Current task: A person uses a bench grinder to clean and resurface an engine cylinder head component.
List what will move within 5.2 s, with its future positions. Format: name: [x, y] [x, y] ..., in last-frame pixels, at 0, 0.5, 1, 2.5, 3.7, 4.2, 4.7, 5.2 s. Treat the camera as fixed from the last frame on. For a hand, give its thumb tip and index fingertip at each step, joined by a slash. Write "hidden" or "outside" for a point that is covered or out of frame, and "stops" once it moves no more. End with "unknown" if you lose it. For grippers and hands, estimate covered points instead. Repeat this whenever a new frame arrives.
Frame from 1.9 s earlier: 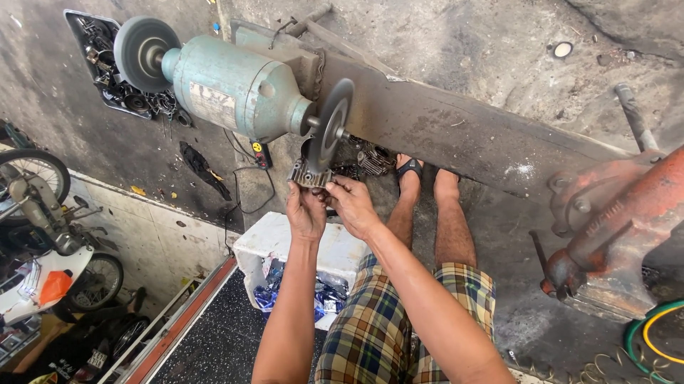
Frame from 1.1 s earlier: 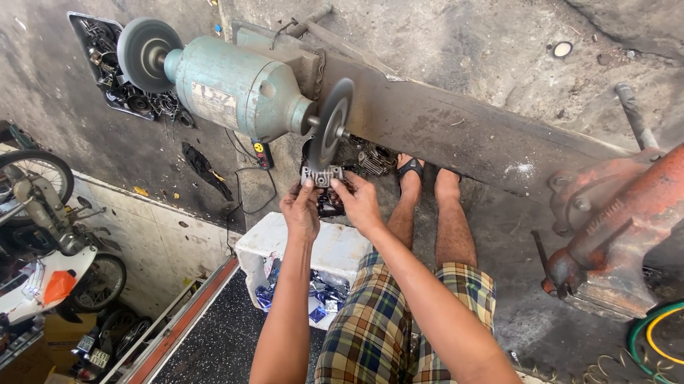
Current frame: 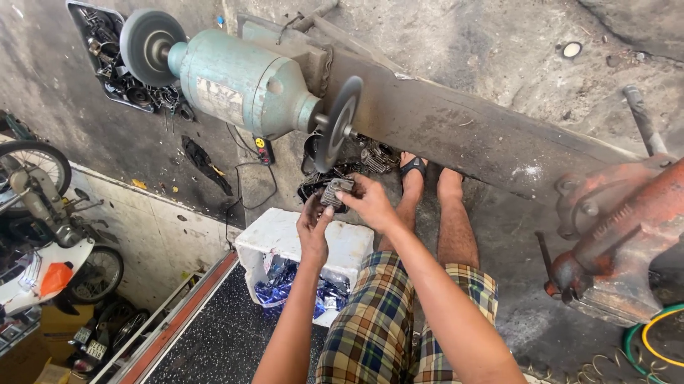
small finned cylinder head cover: [336, 193] [336, 184] [332, 181] [346, 179] [359, 197] [348, 195] [319, 186] [332, 180]
left hand: [332, 208]/[321, 194] [338, 191]/[331, 187] [335, 189]/[329, 188] [338, 183]/[334, 184] [344, 222]/[337, 208] [329, 206]/[323, 199] [310, 195]/[304, 194] [324, 189]/[318, 190]
right hand: [333, 199]/[343, 185] [342, 174]/[342, 175] [337, 178]/[338, 175] [359, 180]/[360, 180] [367, 195]/[369, 175] [353, 194]/[362, 180] [325, 183]/[326, 177] [341, 181]/[343, 180]

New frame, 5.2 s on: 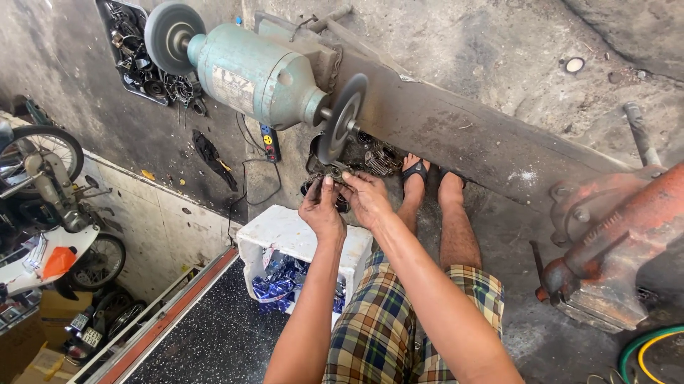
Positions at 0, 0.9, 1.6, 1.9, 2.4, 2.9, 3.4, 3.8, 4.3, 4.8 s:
small finned cylinder head cover: [336, 171] [333, 173] [353, 178] [338, 184] [337, 169] [345, 167] [334, 176] [326, 169] [342, 168] [355, 181]
left hand: [328, 179]/[321, 180] [332, 179]/[324, 175] [344, 190]/[337, 184] [327, 184]/[329, 174] [342, 173]/[337, 176] [353, 173]/[349, 176] [334, 181]/[331, 182] [320, 172]/[316, 170] [334, 170]/[331, 167] [356, 189]/[353, 185]
right hand: [344, 172]/[346, 171] [335, 177]/[339, 178] [352, 190]/[356, 192] [348, 182]/[355, 173] [344, 174]/[349, 172] [352, 176]/[360, 177] [348, 164]/[348, 166] [337, 166]/[337, 166] [355, 172]/[358, 174] [351, 200]/[362, 205]

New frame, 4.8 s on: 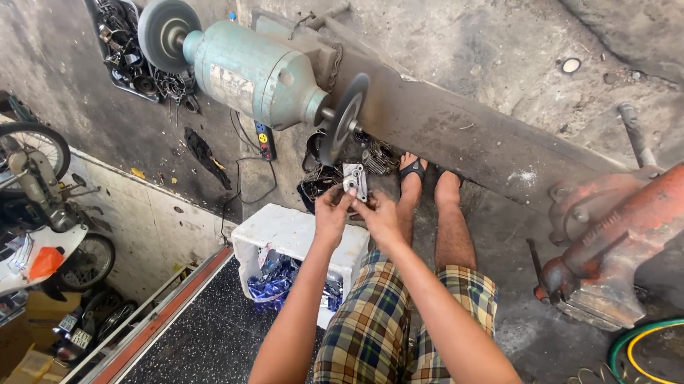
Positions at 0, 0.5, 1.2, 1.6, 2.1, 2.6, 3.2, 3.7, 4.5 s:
small finned cylinder head cover: [355, 181] [331, 171] [342, 170] [340, 171] [339, 170] [357, 201] [344, 239] [316, 270] [290, 258]
left hand: [356, 190]/[353, 186] [329, 178]/[322, 174] [331, 175]/[333, 173] [331, 177]/[327, 180] [326, 171]/[327, 177] [343, 211]/[342, 199] [334, 251]/[316, 227] [286, 288]/[277, 266] [263, 273]/[264, 261]
right hand: [351, 201]/[361, 205] [346, 164]/[347, 171] [353, 173]/[358, 178] [349, 173]/[350, 176] [347, 171]/[351, 176] [365, 211]/[370, 208] [351, 255]/[361, 249] [324, 280]/[332, 273] [288, 262]/[292, 254]

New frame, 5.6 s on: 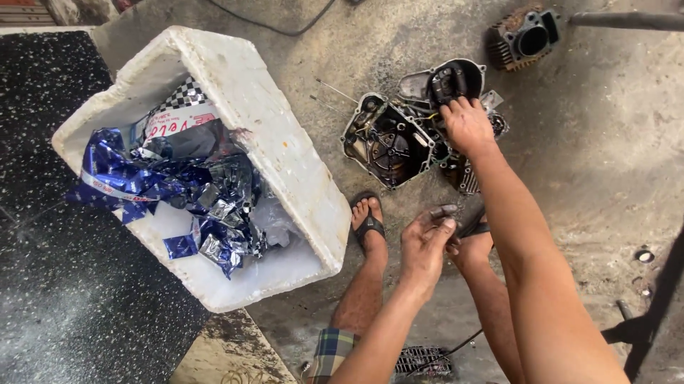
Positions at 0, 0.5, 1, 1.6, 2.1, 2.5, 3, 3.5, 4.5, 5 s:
large rounded engine side cover with wires: [447, 84] [457, 74] [452, 270] [467, 267] [495, 212] [503, 195] [498, 179] [496, 176] [501, 192] [469, 154]
left hand: [449, 222]/[450, 212] [434, 220]/[436, 215] [436, 265]/[421, 200] [478, 237]/[455, 221] [524, 179]/[484, 167] [566, 149]/[508, 140] [527, 137]/[503, 131] [539, 124]/[505, 119] [558, 160]/[514, 149] [487, 102]/[461, 100]
right hand: [448, 120]/[447, 113] [465, 101]/[471, 96] [508, 288]/[490, 270] [626, 345]/[573, 311] outside outside outside outside outside outside

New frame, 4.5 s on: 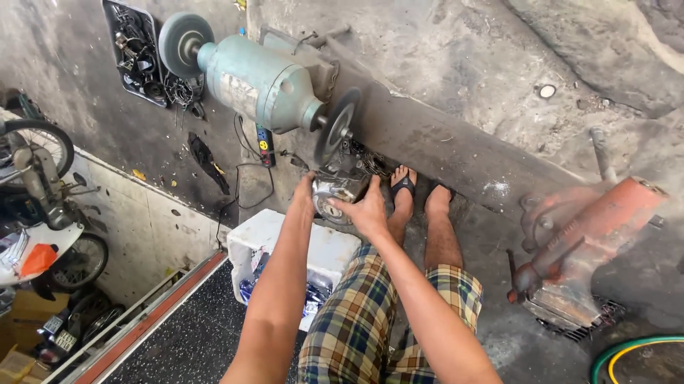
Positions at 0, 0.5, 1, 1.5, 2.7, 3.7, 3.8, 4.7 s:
large rounded engine side cover with wires: [337, 196] [319, 193] [319, 194] [317, 198] [330, 201] [320, 189] [315, 190] [312, 190]
left hand: [316, 173]/[317, 179] [296, 173]/[298, 178] [290, 174]/[288, 180] [292, 186]/[294, 190] [304, 187]/[304, 184] [293, 163]/[304, 176] [292, 163]/[298, 176] [279, 175]/[296, 179]
right hand: [327, 202]/[364, 176] [308, 190]/[346, 173] [307, 195]/[345, 175] [309, 198]/[340, 179] [322, 213]/[354, 182] [313, 196]/[342, 177] [311, 197]/[341, 177] [307, 203]/[339, 179]

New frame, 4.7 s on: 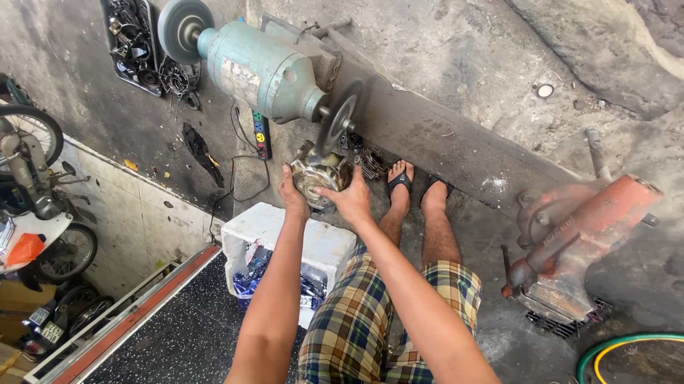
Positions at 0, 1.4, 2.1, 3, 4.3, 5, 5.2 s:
large rounded engine side cover with wires: [320, 178] [338, 187] [332, 181] [337, 183] [338, 180] [326, 175] [329, 177]
left hand: [287, 161]/[303, 167] [313, 161]/[323, 175] [304, 154]/[321, 160] [306, 176]/[313, 177] [325, 158]/[331, 157] [312, 158]/[323, 160] [313, 156]/[327, 158]
right hand: [314, 191]/[346, 168] [326, 194]/[358, 186] [315, 194]/[359, 192] [346, 182]/[367, 174] [333, 206]/[339, 190] [320, 198]/[327, 186] [322, 200]/[329, 190]

